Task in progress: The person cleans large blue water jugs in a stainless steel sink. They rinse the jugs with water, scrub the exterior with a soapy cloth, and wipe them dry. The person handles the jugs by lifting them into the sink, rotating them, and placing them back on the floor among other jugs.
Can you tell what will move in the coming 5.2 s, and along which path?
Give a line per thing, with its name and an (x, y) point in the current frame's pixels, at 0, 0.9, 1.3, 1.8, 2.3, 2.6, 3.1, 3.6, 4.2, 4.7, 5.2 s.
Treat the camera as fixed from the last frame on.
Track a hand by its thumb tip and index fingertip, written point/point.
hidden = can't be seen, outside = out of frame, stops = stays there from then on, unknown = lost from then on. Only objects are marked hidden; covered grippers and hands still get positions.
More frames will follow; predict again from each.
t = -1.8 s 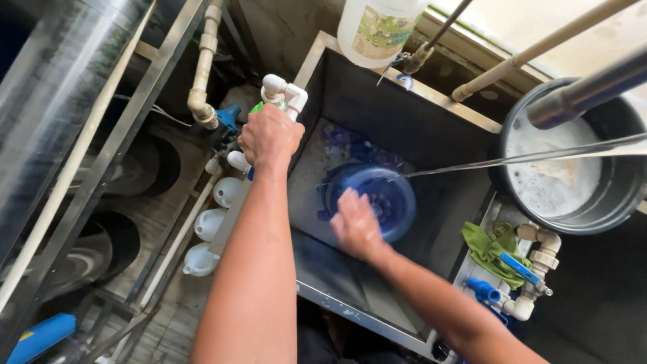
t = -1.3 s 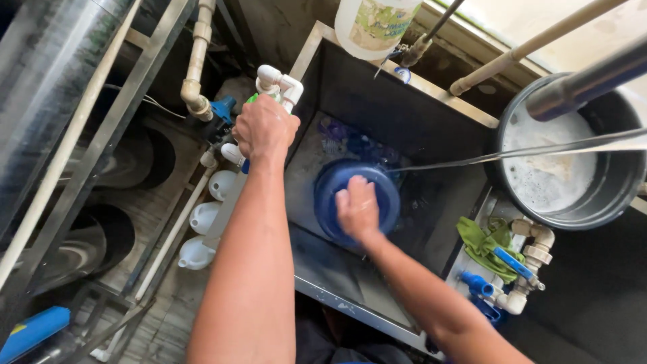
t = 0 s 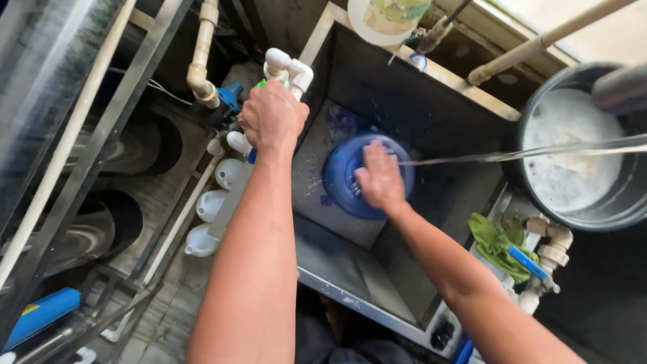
translucent light blue water jug: (368, 176) (367, 166) (363, 175) (370, 171) (372, 169) (375, 175) (374, 161) (377, 171) (371, 213) (408, 256) (478, 269)
blue valve lever: (254, 147) (260, 147) (262, 144) (271, 149) (274, 146) hidden hidden hidden (291, 106) stops
left hand: (294, 106)/(286, 104) (298, 111)/(289, 110) (300, 108)/(291, 108) (305, 110)/(293, 109) (306, 107)/(297, 107) (309, 109)/(300, 110) (326, 101)/(310, 93) (327, 56)/(318, 40) (362, 217)/(334, 182) (398, 235)/(373, 198) (338, 196)/(346, 201)
right hand: (355, 177)/(367, 153) (391, 143)/(409, 125) (379, 151)/(393, 132) (385, 160)/(405, 143) (350, 206)/(362, 189) (371, 185)/(378, 176) (390, 149)/(409, 132) (353, 160)/(367, 142) (393, 229)/(401, 222) (437, 277)/(445, 270) outside/(596, 359)

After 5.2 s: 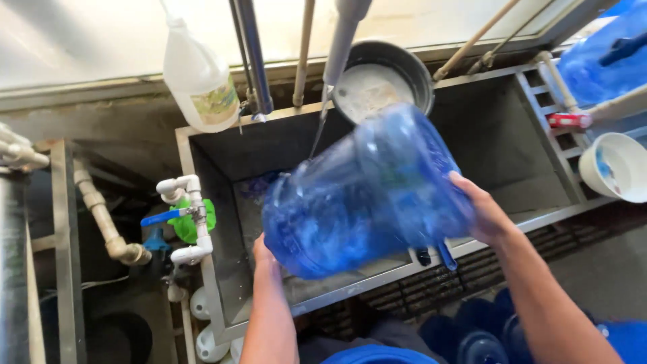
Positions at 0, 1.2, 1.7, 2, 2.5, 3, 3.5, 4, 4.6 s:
translucent light blue water jug: (366, 194) (355, 179) (358, 181) (381, 194) (404, 210) (495, 193) (477, 180) (394, 213) (455, 199)
left hand: (270, 226)/(278, 225) (304, 175)/(311, 177) (323, 175)/(332, 176) (331, 180)/(341, 179) (341, 183)/(353, 181) (347, 175)/(361, 171) (350, 172)/(365, 167) (335, 165)/(348, 163) (344, 165)/(349, 170)
right hand: (453, 178)/(433, 187) (379, 215)/(408, 113) (390, 253)/(404, 134) (384, 278)/(415, 154) (462, 356)/(481, 238) (645, 360)/outside (613, 273)/outside (500, 264)/(495, 191) (634, 203)/(579, 179)

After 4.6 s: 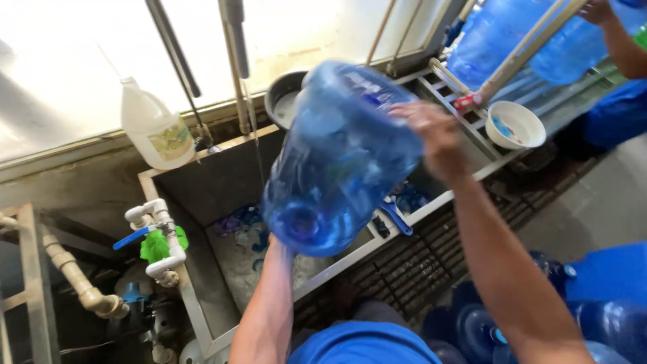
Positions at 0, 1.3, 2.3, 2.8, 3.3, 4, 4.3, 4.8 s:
translucent light blue water jug: (342, 160) (446, 138) (489, 37) (496, 33) (480, 43) stops
small blue pipe valve fitting: hidden (365, 191) (365, 191) (365, 191) (365, 191) (367, 194) (366, 193) (332, 168)
left hand: (283, 181)/(288, 183) (529, 76)/(527, 42) (495, 70)/(479, 52) (477, 82)/(462, 71) (445, 96)/(437, 93) (320, 183)/(321, 181) (323, 202)/(324, 201) (316, 199)/(318, 198)
right hand: (418, 116)/(395, 117) (506, 112)/(510, 83) outside (516, 10)/outside (470, 72)/(466, 68) (376, 190)/(371, 180) (367, 194)/(367, 183) (338, 164)/(334, 157)

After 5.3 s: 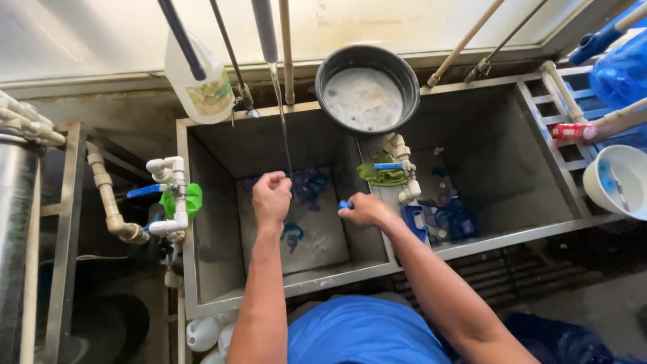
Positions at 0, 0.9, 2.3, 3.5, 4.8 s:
small blue pipe valve fitting: (346, 206) (290, 48) hidden (292, 89) (292, 89)
left hand: (288, 179)/(286, 175) outside (283, 5)/outside (402, 289)/(403, 282) outside
right hand: (342, 215)/(350, 212) (264, 45)/(277, 36) (289, 120)/(300, 99) (438, 306)/(430, 310) outside

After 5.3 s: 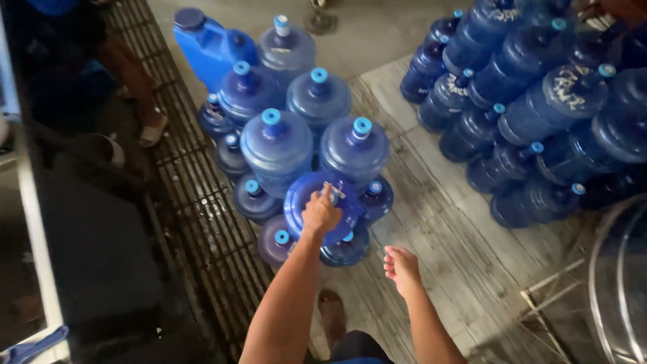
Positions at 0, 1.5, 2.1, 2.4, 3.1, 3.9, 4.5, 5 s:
deep blue capped water jug with pink string: (320, 205) outside hidden hidden outside outside outside outside
left hand: (337, 211)/(327, 185) outside unknown
right hand: (386, 250)/(385, 251) outside unknown

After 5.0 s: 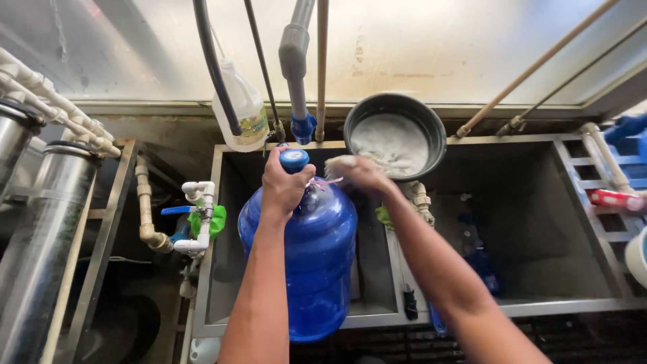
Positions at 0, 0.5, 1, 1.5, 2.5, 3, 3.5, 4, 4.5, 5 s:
deep blue capped water jug with pink string: (301, 253) (292, 266) (302, 253) (297, 267) (234, 281) (186, 320) (143, 356) (163, 339) outside (167, 334)
soapy off-white cloth: (341, 166) hidden hidden hidden hidden (314, 236) (309, 234) (303, 231) (292, 221) (281, 212)
left hand: (312, 167)/(294, 151) (308, 170)/(287, 158) (310, 175)/(290, 163) (314, 176)/(292, 166) (222, 203)/(196, 200) (58, 352)/(34, 342) outside/(33, 355) outside outside outside
right hand: (339, 166)/(333, 171) (309, 190)/(308, 183) (347, 254)/(343, 252) (312, 192)/(312, 184) (254, 221)/(251, 203) (280, 268)/(285, 254) (95, 333)/(85, 312) (258, 272)/(267, 255) (79, 348)/(76, 316) (237, 256)/(228, 240)

